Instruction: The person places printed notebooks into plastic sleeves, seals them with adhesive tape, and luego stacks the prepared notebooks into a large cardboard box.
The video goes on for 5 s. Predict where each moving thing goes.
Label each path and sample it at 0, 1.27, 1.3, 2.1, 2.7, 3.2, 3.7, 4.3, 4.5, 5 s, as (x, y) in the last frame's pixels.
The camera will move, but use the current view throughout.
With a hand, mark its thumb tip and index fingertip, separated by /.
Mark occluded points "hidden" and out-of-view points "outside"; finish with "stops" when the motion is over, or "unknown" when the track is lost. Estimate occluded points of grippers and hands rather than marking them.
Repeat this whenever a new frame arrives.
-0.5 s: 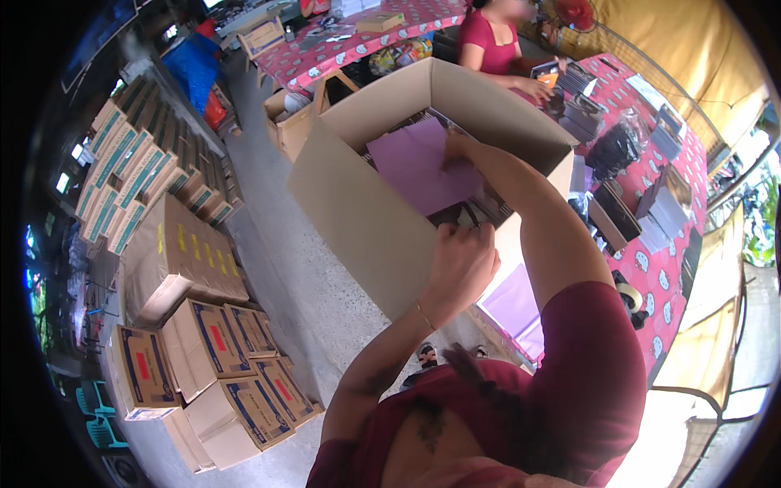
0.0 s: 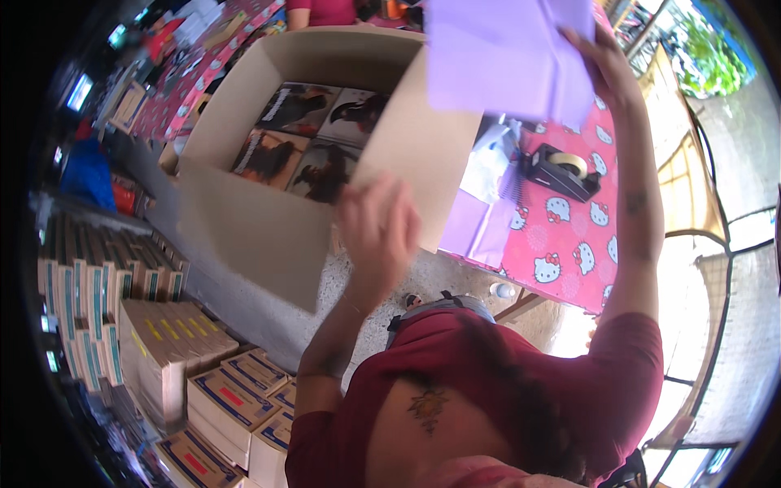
purple sheet: (510, 55) (473, 214) (474, 221) (465, 219) (484, 224) stops
thin black spiral coil: (522, 165) (522, 165) (522, 165) (521, 162) (546, 178) (597, 171) stops
black tape dispenser: (561, 173) (561, 173) (561, 173) (561, 173) (561, 173) (561, 173) (559, 174) (567, 150) stops
bundle of black spiral coils: hidden (473, 123) (473, 123) (473, 123) (473, 123) (473, 123) (473, 123) (463, 122) (458, 121) (453, 124)
left hand: (413, 204)/(400, 184) (481, 207)/(469, 201) (483, 215)/(469, 209) (427, 207)/(421, 212) (451, 223)/(441, 204) (411, 211)/(403, 200) (460, 164)/(451, 150) (467, 151)/(446, 122) (462, 145)/(446, 124) (461, 144)/(451, 130)
right hand: (567, 35)/(557, 19) (477, 217)/(487, 212) (479, 215)/(489, 210) (509, 189)/(522, 186) (557, 202)/(548, 197) (605, 189)/(607, 179) (581, 203)/(585, 171) (536, 140)/(535, 122) (482, 130)/(478, 128) (471, 138)/(462, 139)

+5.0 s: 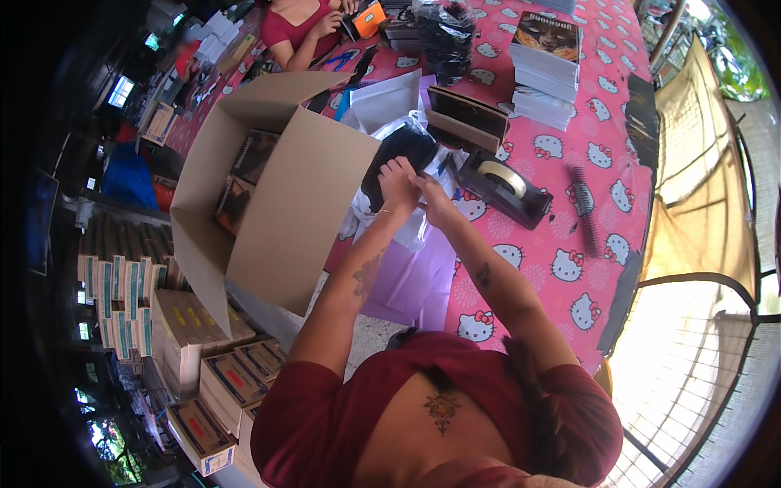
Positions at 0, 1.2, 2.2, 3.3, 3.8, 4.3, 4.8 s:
bundle of black spiral coils: (403, 156) (404, 168) (474, 140) (449, 198) (452, 234) (446, 256) (544, 348)
white plastic bag: (412, 210) (412, 210) (417, 205) (421, 176) (412, 179) (409, 194) (409, 194)
left hand: (412, 177)/(398, 164) (418, 178)/(400, 148) (396, 213)/(379, 189) (416, 148)/(417, 154) (449, 200)/(444, 190) (436, 239)/(441, 215) (525, 337)/(550, 320)
right hand: (413, 174)/(413, 172) (427, 193)/(445, 167) (492, 109)/(483, 108) (451, 177)/(457, 170) (464, 207)/(470, 206) (441, 246)/(452, 230) (530, 355)/(551, 333)

